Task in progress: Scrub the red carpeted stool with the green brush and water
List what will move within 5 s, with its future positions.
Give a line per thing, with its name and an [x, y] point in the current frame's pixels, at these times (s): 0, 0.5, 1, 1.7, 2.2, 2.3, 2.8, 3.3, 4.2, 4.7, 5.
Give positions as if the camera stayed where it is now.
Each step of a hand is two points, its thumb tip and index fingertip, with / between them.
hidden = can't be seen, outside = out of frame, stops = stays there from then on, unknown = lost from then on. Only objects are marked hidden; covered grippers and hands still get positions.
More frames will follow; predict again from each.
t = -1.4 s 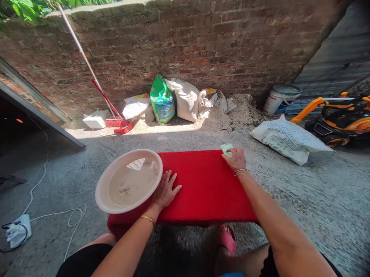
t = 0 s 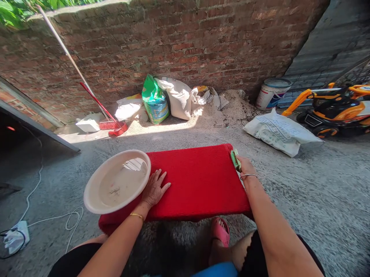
light green scrub brush: hidden [233, 150] [224, 151] [221, 154] [204, 160] [200, 163] [213, 160] [178, 160] [198, 164] [222, 164] [243, 167]

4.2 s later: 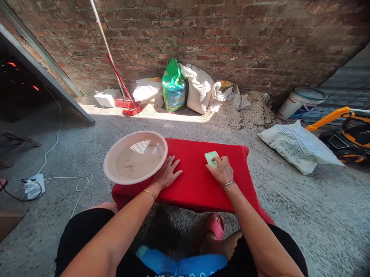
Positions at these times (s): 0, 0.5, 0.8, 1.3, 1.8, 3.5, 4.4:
light green scrub brush: [212, 158] [236, 164] [257, 171] [254, 175] [255, 170] [184, 172] [192, 175]
left hand: [180, 170]/[179, 160] [180, 170]/[178, 160] [180, 170]/[178, 160] [179, 169]/[178, 160] [179, 169]/[178, 160] [177, 198]/[176, 183] [167, 206]/[169, 206]
right hand: [209, 164]/[213, 160] [230, 169]/[235, 166] [250, 174]/[255, 174] [253, 173]/[254, 174] [243, 172]/[246, 171] [177, 177]/[185, 173] [185, 181]/[192, 177]

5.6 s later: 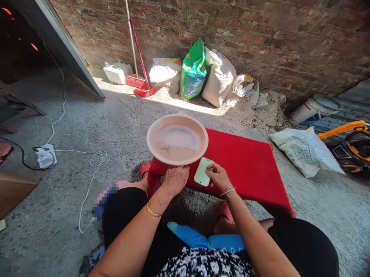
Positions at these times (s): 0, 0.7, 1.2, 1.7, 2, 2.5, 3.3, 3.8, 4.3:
light green scrub brush: [203, 172] [207, 150] [209, 147] [253, 157] [234, 156] [257, 168] [266, 178] [248, 176] [232, 156]
left hand: [187, 171]/[186, 173] [189, 172]/[190, 175] [190, 173]/[191, 175] [192, 171]/[192, 174] [191, 171]/[192, 175] [199, 174]/[199, 169] [200, 175]/[202, 165] [202, 176]/[202, 165] [207, 177]/[209, 165]
right hand: [205, 172]/[207, 170] [204, 148]/[206, 146] [207, 147]/[210, 144] [251, 156]/[255, 154] [233, 156]/[235, 154] [251, 165]/[254, 163] [264, 176]/[265, 174] [249, 173]/[250, 169] [228, 161]/[229, 155]

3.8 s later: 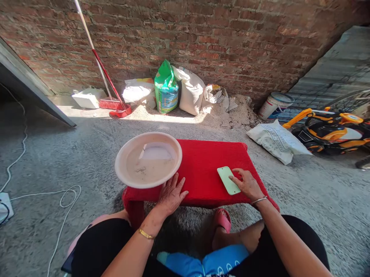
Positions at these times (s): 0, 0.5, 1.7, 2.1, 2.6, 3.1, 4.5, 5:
light green scrub brush: [228, 180] [210, 163] [187, 139] [247, 149] [211, 172] [236, 176] [266, 199] [247, 204]
right hand: [228, 177]/[229, 173] [207, 169]/[208, 163] [185, 144]/[187, 140] [239, 150]/[244, 149] [208, 177]/[210, 171] [228, 180]/[232, 176] [255, 202]/[268, 197] [241, 208]/[252, 203]

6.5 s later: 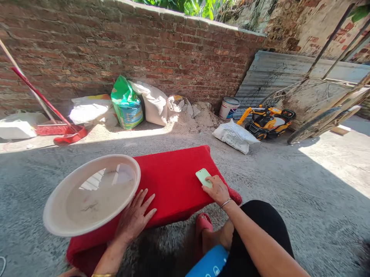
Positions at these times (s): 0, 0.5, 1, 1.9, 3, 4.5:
light green scrub brush: [204, 178] [206, 175] [208, 174] [221, 173] [176, 189] [184, 182]
left hand: [152, 208]/[154, 195] [153, 208]/[154, 196] [154, 209]/[154, 196] [155, 209]/[156, 196] [156, 209]/[156, 196] [164, 215]/[164, 203]
right hand: [205, 186]/[205, 181] [205, 183]/[206, 177] [208, 181]/[210, 176] [215, 178]/[220, 174] [178, 198]/[179, 189] [182, 190]/[185, 183]

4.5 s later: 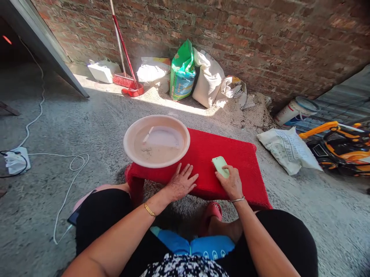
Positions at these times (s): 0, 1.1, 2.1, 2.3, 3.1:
light green scrub brush: [221, 167] [200, 153] [197, 157] [194, 161] [192, 168]
left hand: [195, 184]/[197, 175] [156, 162]/[159, 158] [191, 199]/[189, 200] [193, 202]/[190, 202] [198, 210]/[195, 210]
right hand: [217, 172]/[221, 168] [196, 157]/[200, 153] [195, 158]/[198, 157] [191, 162]/[196, 161] [190, 170]/[195, 169]

